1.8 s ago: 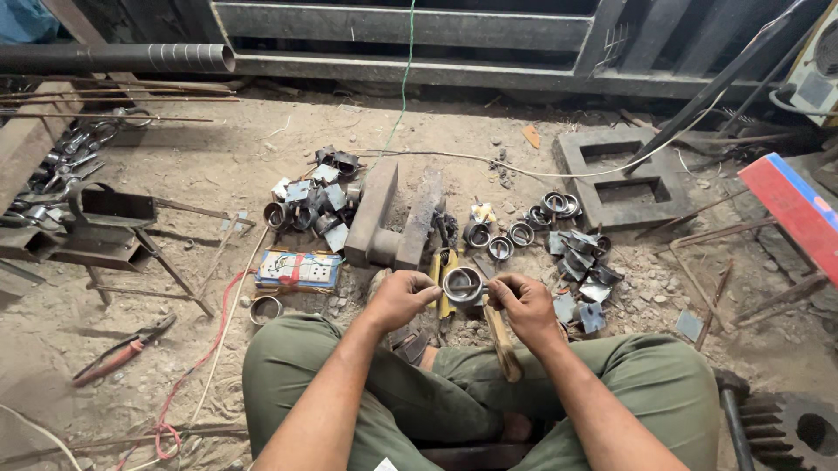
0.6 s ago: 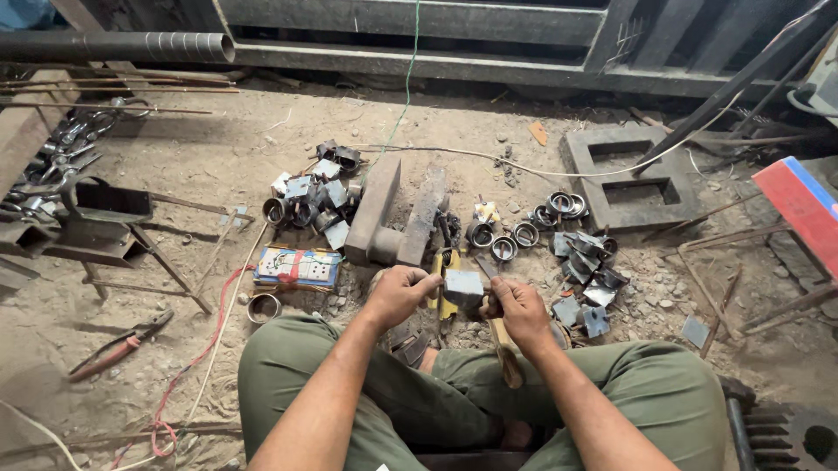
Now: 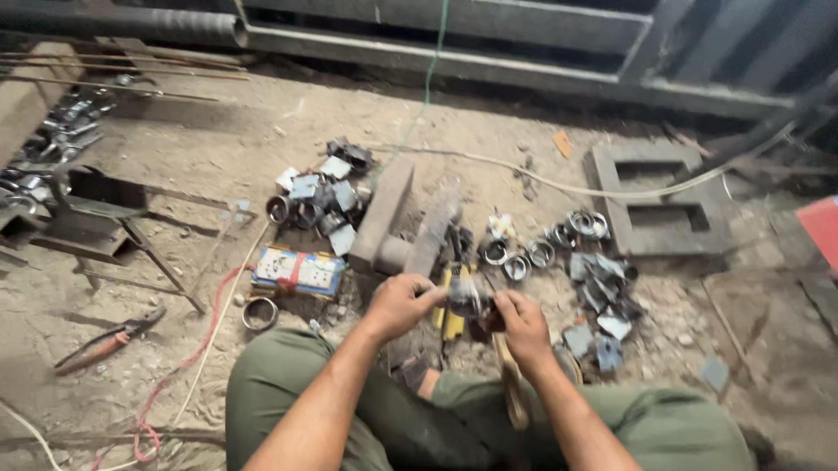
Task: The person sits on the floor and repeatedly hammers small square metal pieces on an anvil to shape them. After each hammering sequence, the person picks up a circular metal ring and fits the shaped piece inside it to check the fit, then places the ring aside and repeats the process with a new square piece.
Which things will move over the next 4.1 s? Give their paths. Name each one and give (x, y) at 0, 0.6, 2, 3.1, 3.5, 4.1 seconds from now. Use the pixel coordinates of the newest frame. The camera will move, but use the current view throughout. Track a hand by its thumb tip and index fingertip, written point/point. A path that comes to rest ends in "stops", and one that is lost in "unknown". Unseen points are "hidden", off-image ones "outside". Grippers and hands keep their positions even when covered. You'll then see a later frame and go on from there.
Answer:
metal ring with square plate and pin: (467, 297) (409, 252) hidden hidden hidden hidden
metal ring with square plate and pin: hidden hidden (593, 253) (570, 236) (470, 268) (460, 283)
left hand: (445, 293)/(437, 300) (392, 245)/(396, 271) (406, 289)/(409, 270) (433, 278)/(427, 249) (434, 280)/(441, 287) (436, 284)/(441, 293)
right hand: (501, 297)/(489, 307) (488, 289)/(475, 299) (612, 241)/(614, 240) (600, 248)/(594, 248) (501, 269)/(496, 264) (496, 282)/(487, 266)

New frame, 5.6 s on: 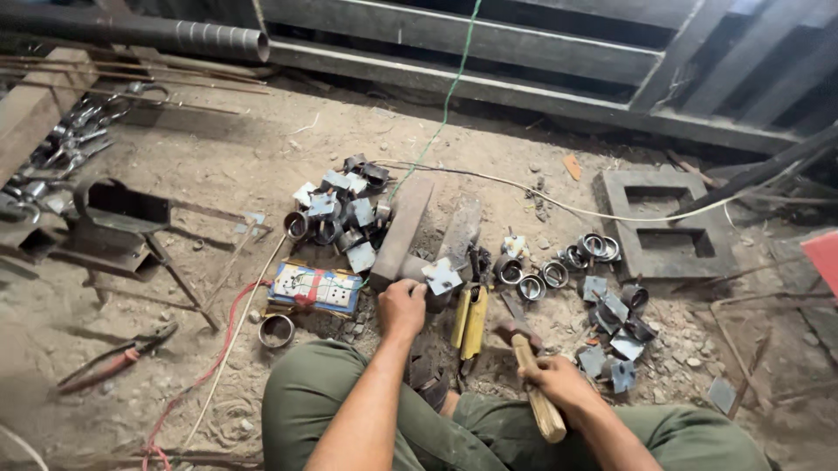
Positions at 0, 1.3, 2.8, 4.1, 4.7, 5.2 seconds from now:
wooden-handled hammer: (530, 369) (482, 292) (475, 282) (459, 280) (457, 280) (456, 292)
right hand: (518, 372)/(522, 374) (476, 302)/(487, 319) (468, 288)/(483, 300) (457, 291)/(477, 299) (453, 289)/(478, 300) (452, 301)/(475, 303)

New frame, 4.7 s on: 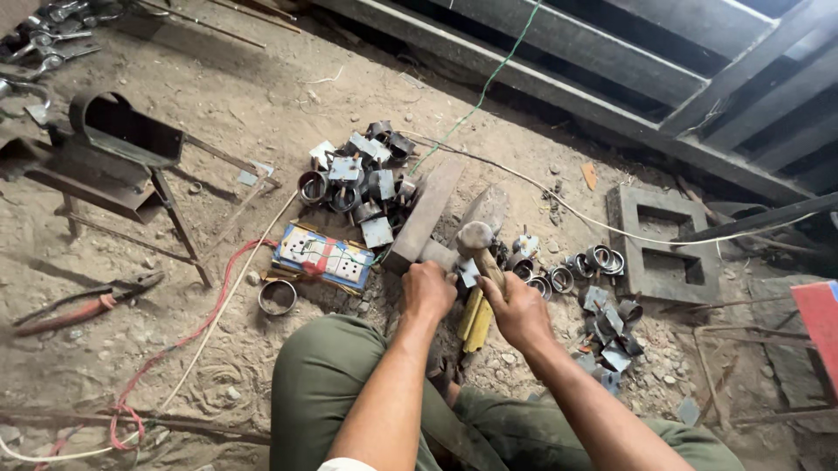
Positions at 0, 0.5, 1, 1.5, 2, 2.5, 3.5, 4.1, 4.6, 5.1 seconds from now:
wooden-handled hammer: (491, 272) (489, 284) (493, 288) (501, 283) (487, 273) (493, 266) (513, 302) (496, 296) (505, 286) (494, 297)
right hand: (481, 280)/(501, 294) (479, 292)/(497, 297) (482, 294)/(497, 301) (489, 288)/(501, 298) (478, 283)/(496, 290) (484, 278)/(503, 287) (500, 310)/(513, 321) (487, 305)/(503, 315) (497, 295)/(508, 309) (488, 308)/(508, 321)

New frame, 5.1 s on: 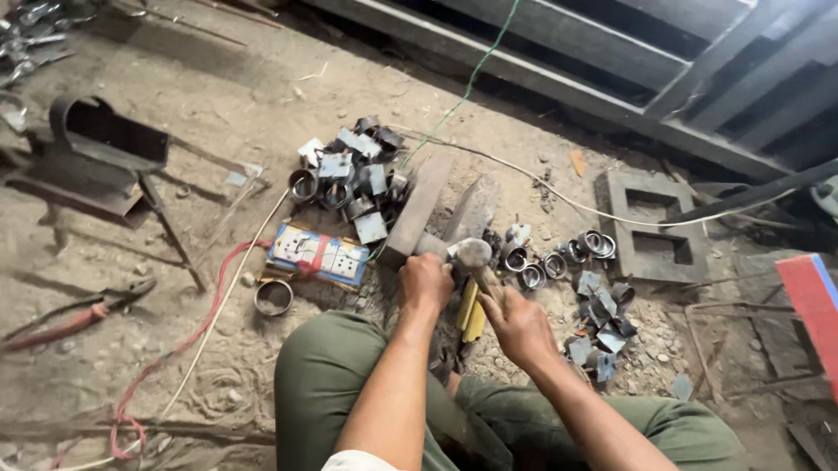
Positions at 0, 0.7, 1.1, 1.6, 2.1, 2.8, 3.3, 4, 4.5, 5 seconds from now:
wooden-handled hammer: (490, 287) (518, 298) (552, 353) (513, 280) (528, 292) (526, 341) (576, 387) stops
metal ring with square plate and pin: (457, 255) (462, 256) (467, 255) (464, 258) (465, 256) (498, 300) (546, 329) (542, 341) (537, 336) (534, 336)
left hand: (452, 265)/(440, 270) (450, 264)/(441, 268) (452, 263)/(440, 265) (451, 266)/(440, 266) (451, 264)/(442, 263) (485, 298)/(471, 298) (511, 320)/(510, 344) (514, 331)/(513, 354) (512, 331)/(510, 340) (511, 332)/(510, 337)
right hand: (484, 298)/(505, 310) (508, 294)/(511, 311) (544, 347)/(544, 369) (507, 284)/(511, 300) (523, 304)/(523, 319) (527, 350)/(532, 337) (594, 364)/(590, 328) (578, 351)/(568, 341) (572, 349)/(568, 339) (566, 347)/(562, 337)

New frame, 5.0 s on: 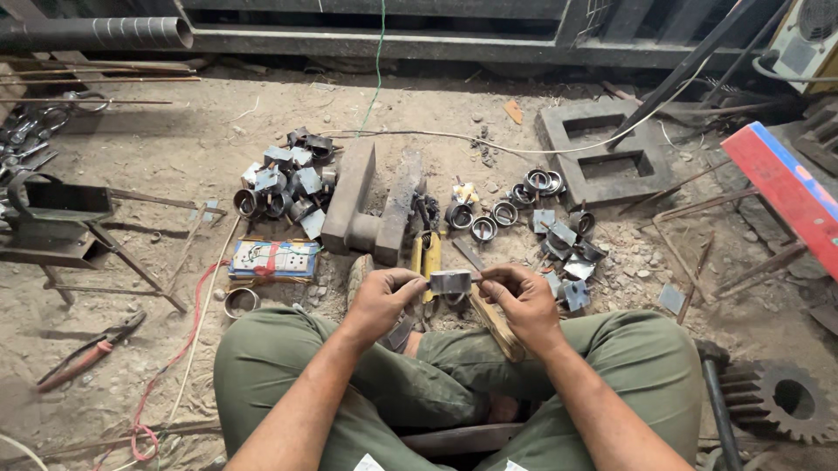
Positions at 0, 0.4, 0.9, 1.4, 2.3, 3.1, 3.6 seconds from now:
left hand: (424, 284)/(428, 289) (423, 283)/(429, 283) (423, 284)/(426, 277) (420, 284)/(425, 272) (421, 282)/(425, 270) (418, 273)/(417, 275) (420, 280)/(421, 286)
right hand: (486, 286)/(482, 277) (486, 283)/(482, 272) (484, 284)/(482, 270) (482, 284)/(480, 268) stops

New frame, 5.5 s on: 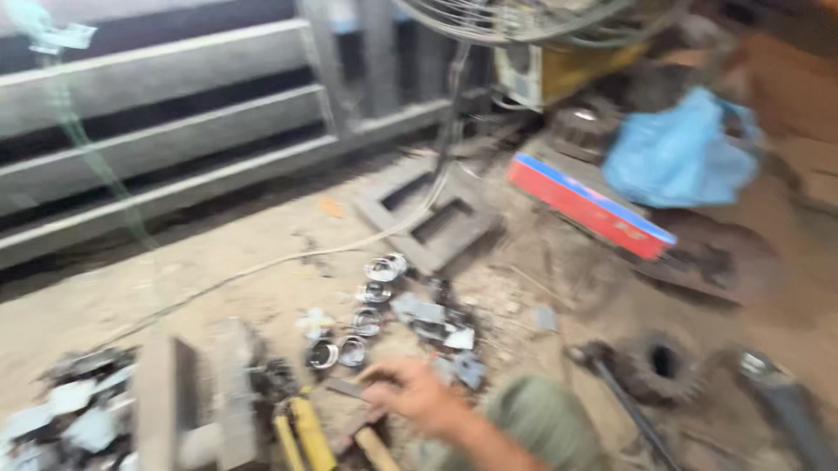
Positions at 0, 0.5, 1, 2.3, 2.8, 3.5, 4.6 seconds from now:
wooden-handled hammer: (375, 449) (375, 449) (375, 449) (375, 449) (375, 449) (378, 464) (327, 433)
metal ring with square plate and pin: hidden (416, 307) (418, 310) outside outside (234, 405) (236, 415)
left hand: (300, 426)/(293, 411) (258, 469)/(250, 452) outside/(261, 458) (273, 465)/outside outside (213, 435)/(227, 440) (222, 445)/(221, 450)
right hand: (400, 387)/(379, 366) (431, 311)/(435, 298) (430, 321)/(433, 309) outside/(340, 465) outside (362, 454)/(363, 422) (320, 449)/(322, 423)

